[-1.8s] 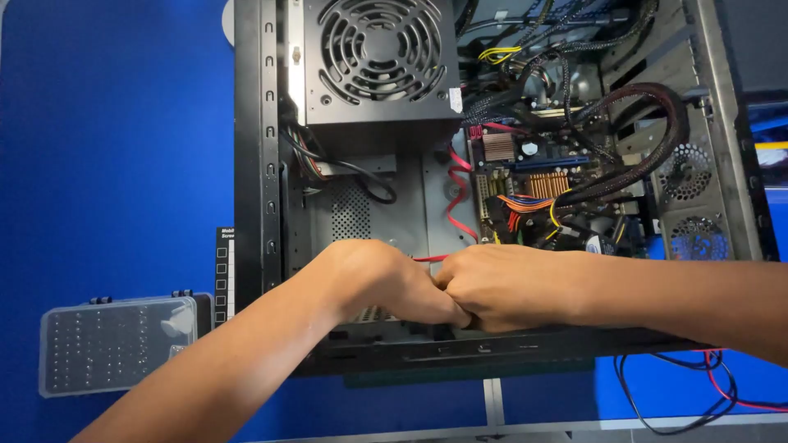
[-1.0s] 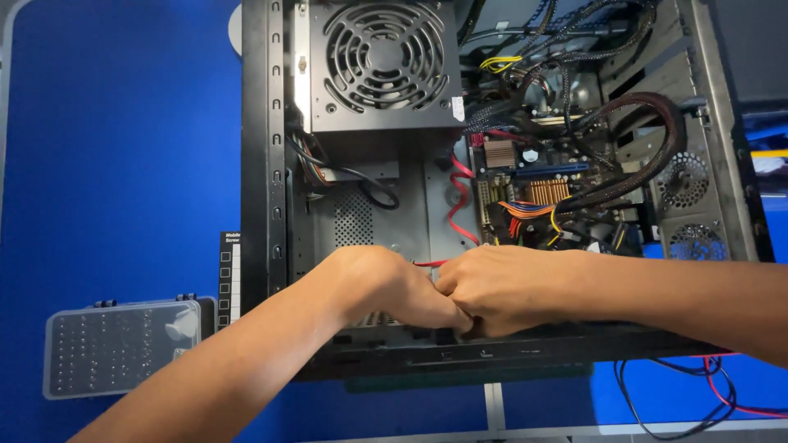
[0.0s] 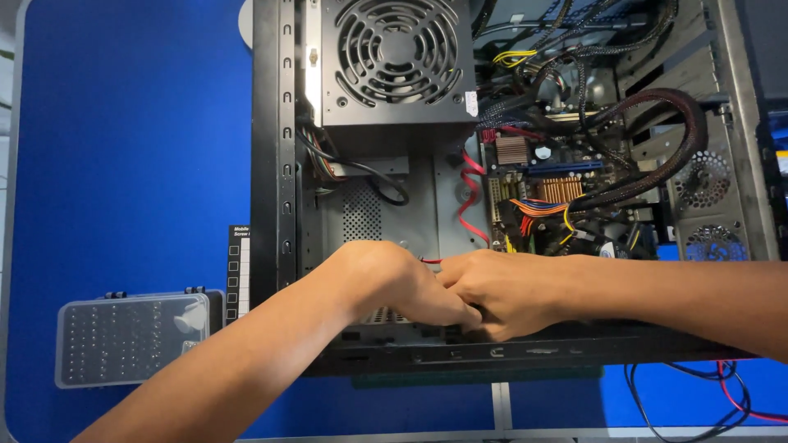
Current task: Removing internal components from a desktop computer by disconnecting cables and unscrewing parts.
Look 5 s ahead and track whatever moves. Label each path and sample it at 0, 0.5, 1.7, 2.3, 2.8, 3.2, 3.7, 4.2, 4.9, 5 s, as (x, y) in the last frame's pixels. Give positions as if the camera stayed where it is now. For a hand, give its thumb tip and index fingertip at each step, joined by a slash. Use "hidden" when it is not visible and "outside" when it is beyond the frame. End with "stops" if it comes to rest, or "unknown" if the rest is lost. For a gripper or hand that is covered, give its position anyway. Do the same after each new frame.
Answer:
thin black sleeved drive power cable: hidden hidden (479, 308) (502, 240) outside outside (585, 53) (595, 29) (584, 50) (579, 51)
left hand: (482, 335)/(433, 290) (481, 335)/(434, 299) (478, 322)/(435, 297) (489, 324)/(422, 312) (506, 336)/(473, 318) (576, 201)/(552, 191) (572, 59)/(582, 21) (520, 53)/(524, 37) (483, 78)/(479, 58) (483, 74)/(478, 52)
right hand: (455, 336)/(471, 326) (458, 335)/(472, 320) (480, 332)/(490, 310) (501, 257)/(489, 257) outside outside/(709, 20) (585, 62)/(584, 75) (628, 29)/(639, 10) (646, 56)/(689, 44) (614, 91)/(662, 75)

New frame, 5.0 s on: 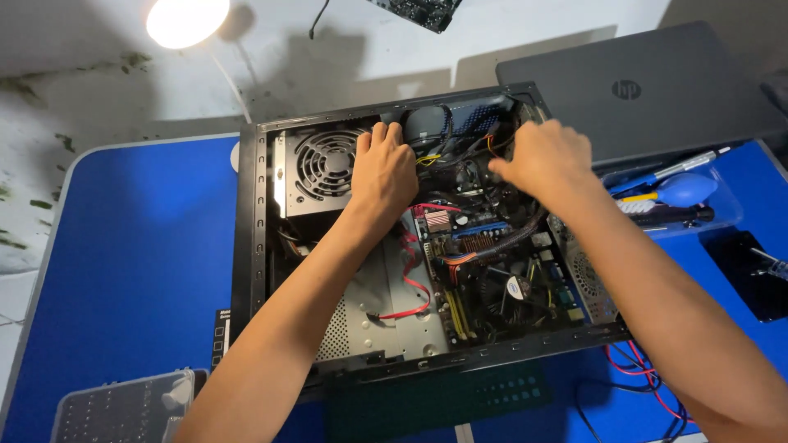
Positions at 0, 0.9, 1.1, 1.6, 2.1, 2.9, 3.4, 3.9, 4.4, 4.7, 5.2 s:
thick sleeved 24-pin power cable: (505, 244) (505, 244) (505, 244) (505, 244) (505, 244) (505, 244) (505, 244) (520, 236) (510, 221) (494, 162) (474, 123)
thin black sleeved drive power cable: (465, 150) (478, 136) (480, 133) (478, 138) (461, 143) (443, 155) (456, 158) (469, 146) (465, 146) hidden hidden
left hand: (405, 172)/(398, 158) (477, 209)/(478, 191) (466, 183)/(459, 184) (467, 155)/(469, 148) (424, 122)/(436, 108) (403, 169)/(399, 171) (443, 203)/(444, 198) (497, 248)/(472, 236) (478, 234)/(449, 225) (464, 164)/(477, 135) (443, 129)/(435, 118)
right hand: (492, 172)/(523, 159) (505, 141)/(508, 168) (500, 131)/(493, 144) (508, 106)/(497, 134) (479, 123)/(470, 115) (457, 168)/(446, 163) (474, 173)/(452, 153) (492, 133)/(479, 133) (488, 138)/(477, 135) (481, 117)/(486, 143) (490, 129)/(490, 118)

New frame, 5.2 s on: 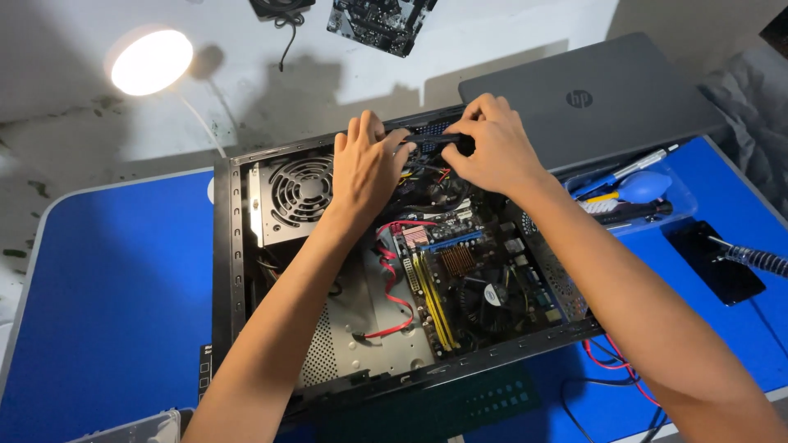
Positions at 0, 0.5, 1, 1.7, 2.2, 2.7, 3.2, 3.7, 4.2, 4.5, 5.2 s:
red SATA data cable: (390, 271) (390, 271) (390, 271) (390, 271) (389, 270) (371, 268) (399, 200) (423, 126) (424, 127) (429, 126) (439, 129)
thick sleeved 24-pin power cable: (437, 139) (429, 145) (428, 156) (441, 175) stops
left hand: (409, 147)/(401, 136) (397, 162)/(389, 158) (383, 170)/(383, 172) (388, 177)/(383, 185) (393, 180)/(387, 187) (400, 179)/(397, 180) (416, 151)/(403, 185) (416, 167)/(418, 176) (418, 134)/(422, 153) (430, 129)/(428, 155) (445, 147)/(431, 126)
right hand: (452, 143)/(452, 133) (449, 146)/(454, 134) (458, 148)/(454, 144) (410, 256)/(418, 240) (402, 243)/(390, 247) (386, 249)/(395, 242) (408, 196)/(410, 195) (458, 117)/(458, 126) (446, 117)/(450, 123) (448, 115)/(447, 126) (451, 109)/(444, 114)

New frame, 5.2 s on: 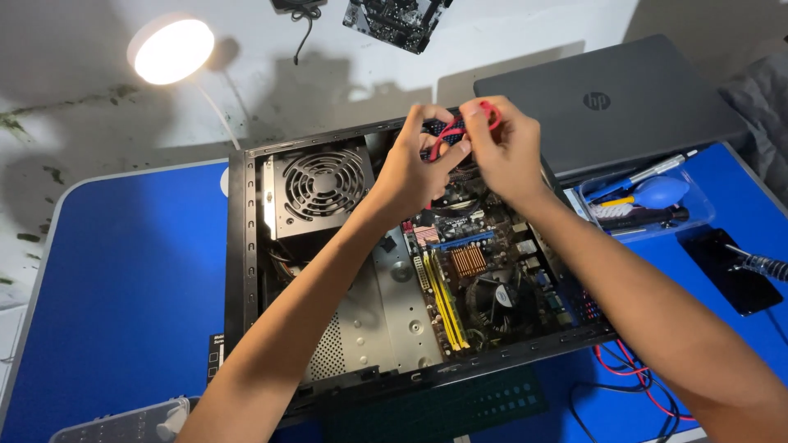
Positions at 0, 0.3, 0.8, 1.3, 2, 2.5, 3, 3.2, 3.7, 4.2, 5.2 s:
red SATA data cable: (461, 127) (477, 114) (487, 103) (449, 148) (434, 150) (432, 150) (450, 152) (432, 141) (424, 150) stops
thick sleeved 24-pin power cable: (461, 178) (461, 178) (461, 178) (461, 178) hidden hidden hidden hidden (417, 180) (448, 180) (443, 181)
left hand: (463, 145)/(450, 123) (462, 145)/(467, 124) (464, 144)/(453, 178) (422, 166)/(422, 160) (415, 178)/(407, 168) (419, 161)/(427, 155) (420, 156)/(426, 157) (419, 166)/(419, 166) (406, 200)/(399, 201) (402, 201)/(397, 201) (404, 197)/(385, 206)
right hand: (470, 107)/(462, 112) (505, 86)/(492, 91) (519, 81)/(507, 87) (485, 125)/(478, 117) (451, 165)/(450, 159) (446, 161)/(448, 150) (443, 161)/(442, 152) (441, 162)/(436, 153) (420, 171)/(431, 175) (399, 263)/(410, 249) (402, 263)/(410, 253)

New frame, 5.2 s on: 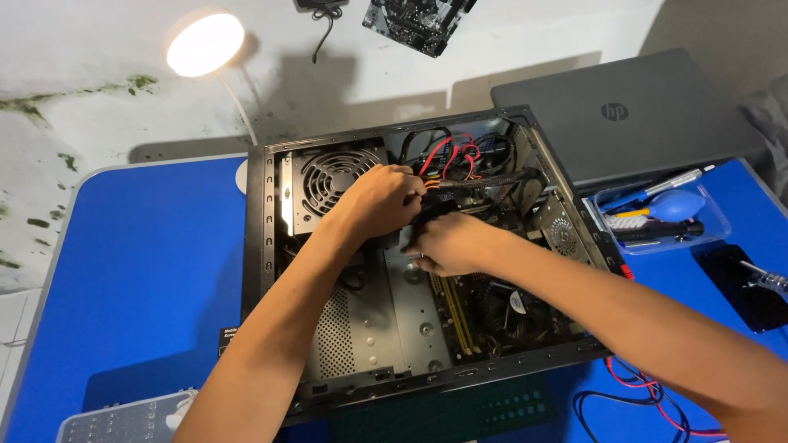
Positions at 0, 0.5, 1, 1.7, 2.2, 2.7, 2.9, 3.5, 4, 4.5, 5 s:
red SATA data cable: (451, 153) (439, 149) (447, 153) (456, 153) (471, 142) (486, 134) (470, 146) (459, 144) (463, 134) (484, 142) (495, 142)
thick sleeved 24-pin power cable: (474, 183) (443, 182) (454, 183) (477, 184) stops
left hand: (419, 198)/(400, 206) (428, 180)/(427, 170) (433, 182)/(433, 171) (441, 181)/(445, 155) (446, 162)/(451, 154) (450, 167)/(453, 146) (461, 179)/(454, 153) (452, 162)/(446, 167) (436, 146)/(427, 151) (469, 191)/(453, 171) (460, 174)/(436, 178)
right hand: (415, 264)/(423, 254) (447, 154)/(475, 170) (451, 175)/(459, 162) (458, 149)/(448, 139) (473, 122)/(478, 140) (481, 117)/(492, 111) (462, 141)/(481, 118) (460, 150)/(461, 141) (462, 142)/(489, 168) (514, 91)/(491, 153) (533, 81)/(525, 146)

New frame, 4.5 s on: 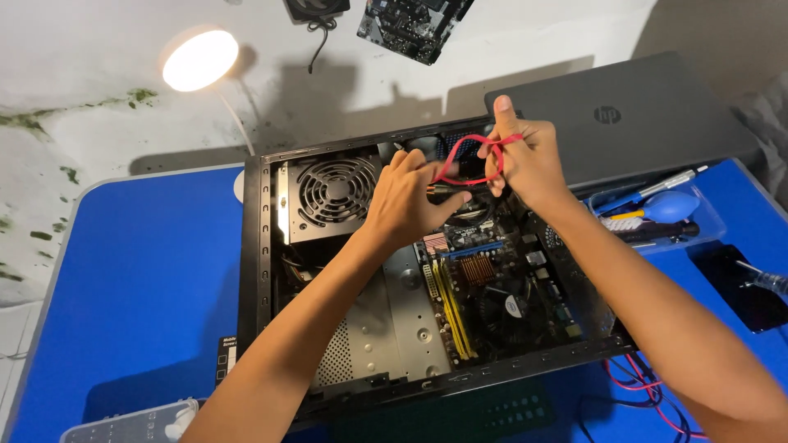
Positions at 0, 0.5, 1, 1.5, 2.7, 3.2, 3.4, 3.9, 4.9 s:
red SATA data cable: (472, 150) (482, 149) (464, 136) (440, 135) (450, 151) (444, 152) (446, 161) (437, 170) (436, 157)
left hand: (462, 197)/(446, 177) (453, 181)/(430, 184) (433, 152)/(434, 150) (398, 133)/(404, 152) (441, 161)/(434, 177) (435, 165)/(438, 169) (446, 166)/(449, 165) (454, 169)/(447, 165) (439, 165)/(433, 152)
right hand: (503, 98)/(483, 160) (523, 89)/(517, 152) (505, 127)/(502, 139) (479, 150)/(466, 133) (459, 131)/(456, 165) (427, 181)/(432, 152) (434, 206)/(434, 150) (437, 200)/(440, 160) (454, 159)/(452, 143)

